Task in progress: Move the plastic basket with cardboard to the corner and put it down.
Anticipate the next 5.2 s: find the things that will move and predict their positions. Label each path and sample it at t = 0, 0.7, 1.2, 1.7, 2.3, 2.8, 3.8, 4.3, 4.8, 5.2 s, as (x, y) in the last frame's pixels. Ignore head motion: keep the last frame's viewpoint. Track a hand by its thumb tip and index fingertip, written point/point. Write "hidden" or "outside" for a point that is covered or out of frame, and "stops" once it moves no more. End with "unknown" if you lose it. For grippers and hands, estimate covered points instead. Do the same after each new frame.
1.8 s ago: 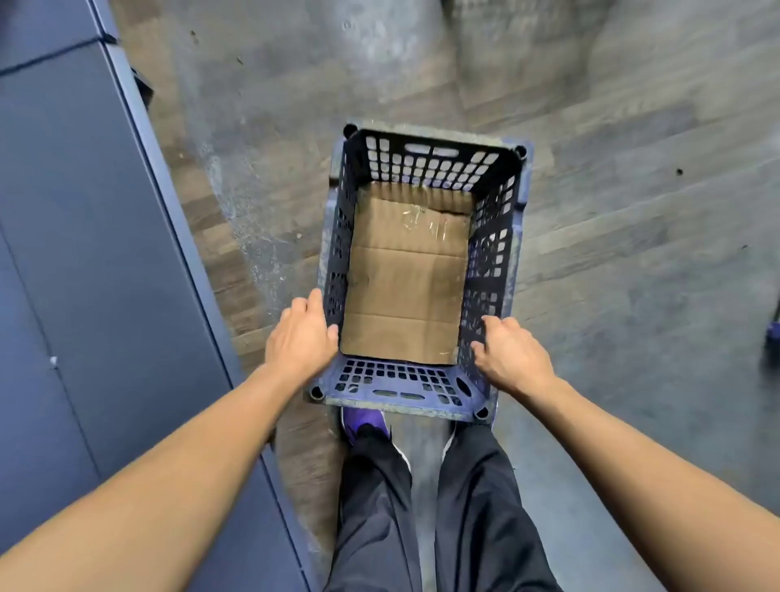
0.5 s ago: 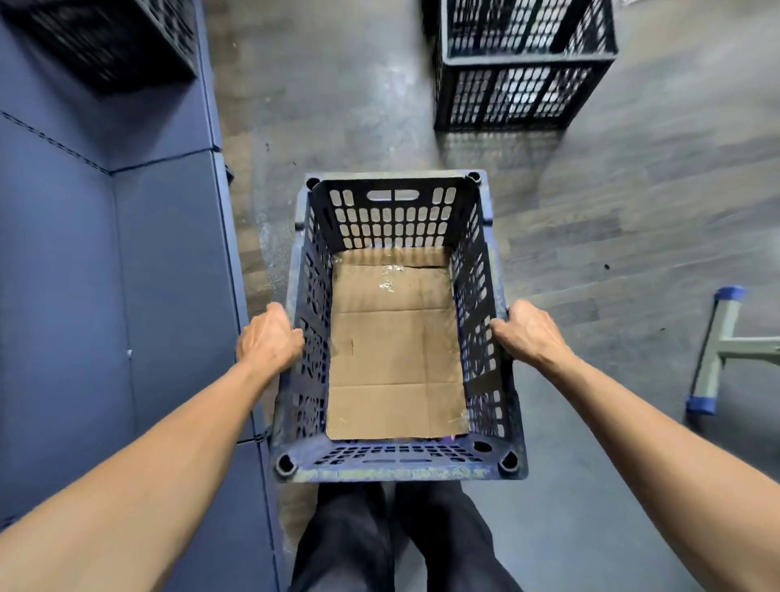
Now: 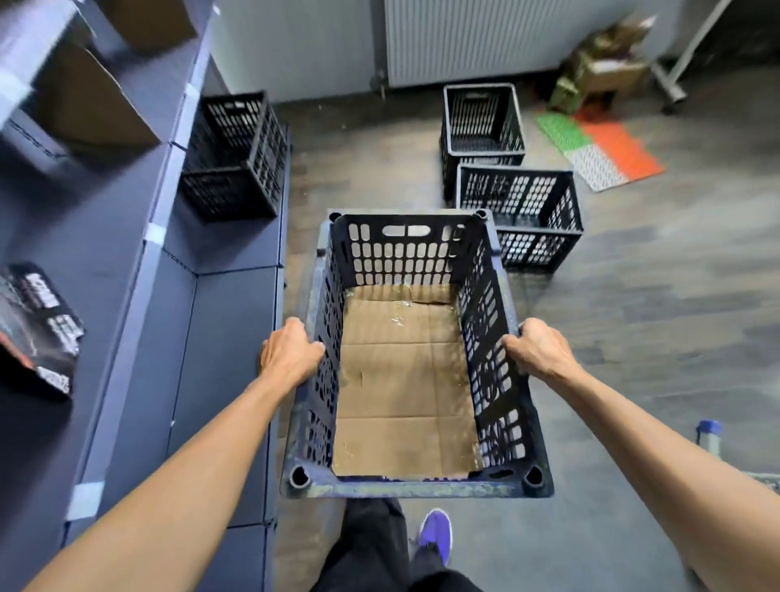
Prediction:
dark blue plastic basket with cardboard: (408, 360) (355, 245) (375, 166) (382, 95) (330, 45) (335, 11) outside outside outside outside
left hand: (310, 344)/(301, 343) (264, 195)/(246, 206) (284, 133)/(271, 137) (291, 71)/(279, 70) (256, 15)/(248, 23) outside outside outside outside outside
right hand: (511, 343)/(518, 353) (469, 203)/(472, 211) (466, 122)/(470, 126) (460, 49)/(467, 49) (405, 4)/(409, 1) outside outside outside outside outside

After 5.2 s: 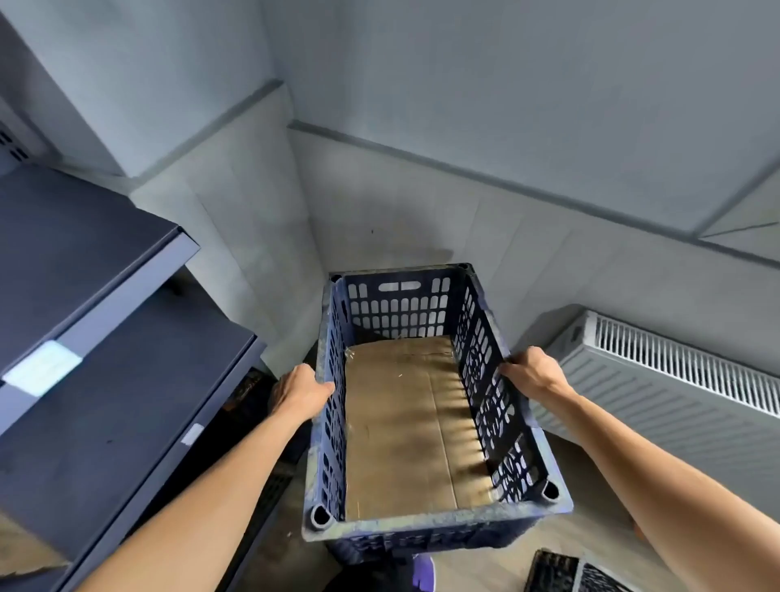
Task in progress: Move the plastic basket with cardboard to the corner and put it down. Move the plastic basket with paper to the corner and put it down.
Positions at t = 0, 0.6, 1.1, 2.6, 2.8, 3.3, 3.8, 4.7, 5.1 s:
dark blue plastic basket with cardboard: (417, 409) (409, 393) (411, 395) (402, 397) (405, 396) (407, 397) (411, 393) (410, 380) (410, 380)
left hand: (330, 382)/(312, 389) (328, 366)/(317, 376) (363, 400)/(363, 404) (397, 422)/(396, 431) (403, 418)/(403, 426) (410, 415)/(400, 421) (420, 406)/(408, 399) (495, 467)/(496, 448) outside/(557, 568)
right hand: (501, 368)/(510, 381) (459, 317)/(465, 324) (443, 311)/(447, 315) (436, 349)/(434, 343) (440, 346)/(436, 344) (446, 354)/(443, 342) (466, 373)/(464, 370) (547, 508)/(553, 496) outside

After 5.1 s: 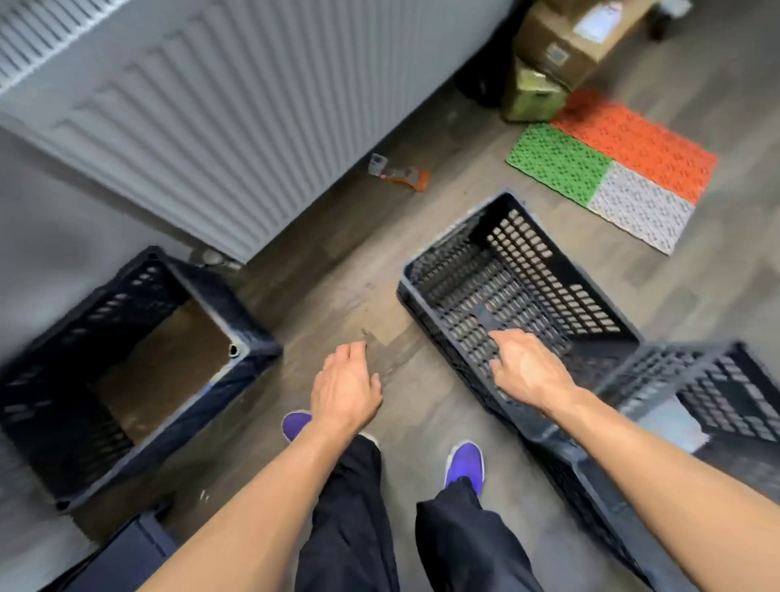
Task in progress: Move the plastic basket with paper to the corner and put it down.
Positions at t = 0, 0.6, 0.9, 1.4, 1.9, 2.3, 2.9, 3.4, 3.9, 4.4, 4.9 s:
black plastic basket with white paper: (682, 452) (682, 452) (682, 452) (682, 452) (682, 457) (697, 466) outside outside (699, 552) (257, 551) outside
left hand: (376, 372)/(362, 343) (561, 450)/(556, 416) (576, 496)/(581, 463) (636, 494)/(620, 469) (626, 451)/(619, 430) (662, 446)/(658, 439) outside/(779, 523) outside outside outside outside
right hand: (494, 363)/(494, 337) (673, 509)/(674, 480) (664, 580)/(667, 551) outside/(712, 586) (710, 571)/(727, 583) (771, 583)/outside outside outside outside outside outside/(7, 338)

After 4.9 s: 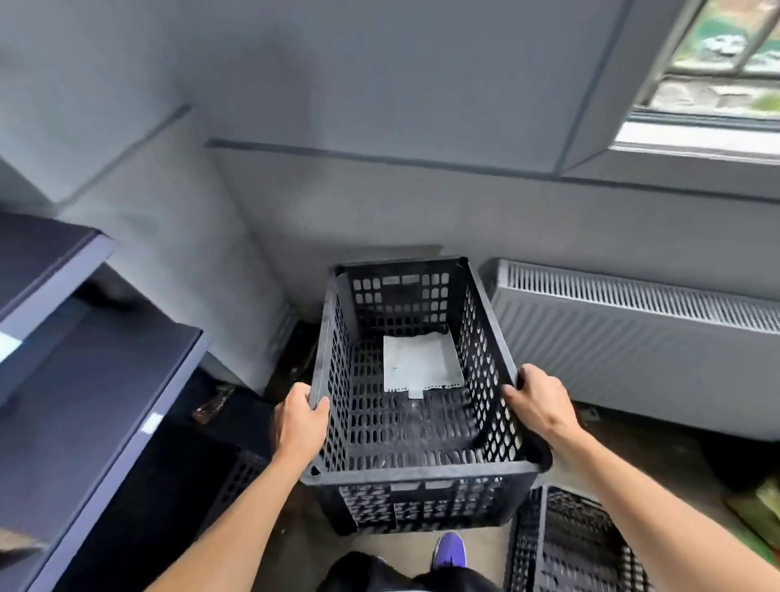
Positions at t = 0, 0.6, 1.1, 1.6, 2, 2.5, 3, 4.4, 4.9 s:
black plastic basket with white paper: (417, 393) (372, 349) (350, 328) (359, 317) (366, 317) (368, 326) (369, 326) (367, 321) (368, 332)
left hand: (322, 397)/(310, 410) (292, 387)/(285, 400) (288, 380)/(282, 389) (333, 368)/(328, 382) (358, 363)/(353, 372) (385, 371)/(382, 378) (391, 368)/(385, 377) (384, 371)/(372, 371) (372, 372)/(368, 373)
right hand: (508, 389)/(520, 394) (435, 314)/(445, 308) (398, 284)/(409, 277) (397, 273)/(402, 268) (396, 274)/(403, 269) (408, 286)/(414, 279) (419, 286)/(418, 277) (416, 381)/(411, 378) (416, 382)/(412, 377)

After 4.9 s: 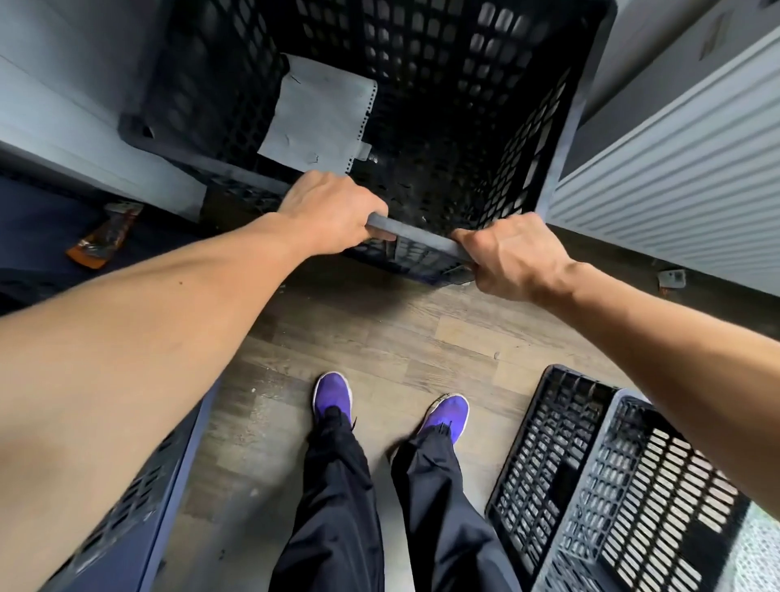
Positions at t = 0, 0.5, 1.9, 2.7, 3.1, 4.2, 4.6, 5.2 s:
black plastic basket with white paper: (372, 122) (351, 122) (355, 137) (371, 125) (366, 134) (343, 126) (343, 120) (361, 118)
left hand: (378, 224)/(369, 224) (400, 218)/(372, 216) (408, 233)/(385, 223) (357, 227)/(368, 203) (210, 187)/(231, 175) (208, 174)/(209, 168) (260, 186)/(244, 179) (264, 185)/(233, 181)
right hand: (476, 259)/(468, 244) (467, 249)/(469, 230) (481, 253)/(481, 248) (462, 258)/(467, 246) (374, 234)/(387, 221) (290, 206)/(300, 200) (313, 209)/(328, 205) (425, 251)/(443, 257)

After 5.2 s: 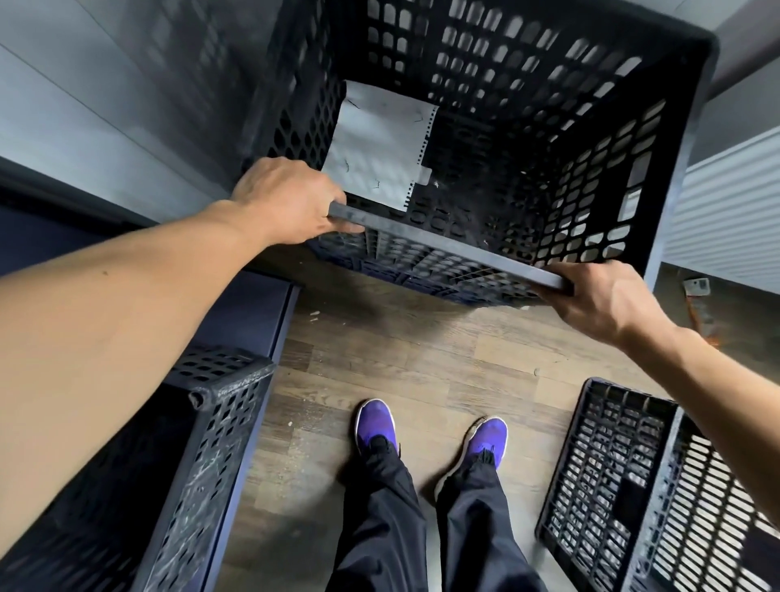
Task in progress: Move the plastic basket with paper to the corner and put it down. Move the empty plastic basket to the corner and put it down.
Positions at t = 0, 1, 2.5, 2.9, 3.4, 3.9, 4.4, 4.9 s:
black plastic basket with white paper: (475, 153) (480, 140) (333, 112) stops
empty black plastic basket: (664, 500) (664, 500) (664, 500) (664, 500) (664, 500) (652, 494) (651, 496) (679, 525)
left hand: (371, 223)/(328, 218) (382, 231)/(349, 223) (648, 379)/(660, 328) outside/(779, 563) outside (624, 550)/(627, 545) (641, 497)/(645, 482) (704, 581)/(685, 537)
right hand: (534, 284)/(548, 288) (547, 281)/(569, 288) (679, 450)/(687, 398) outside outside outside/(618, 587) outside/(634, 567) outside

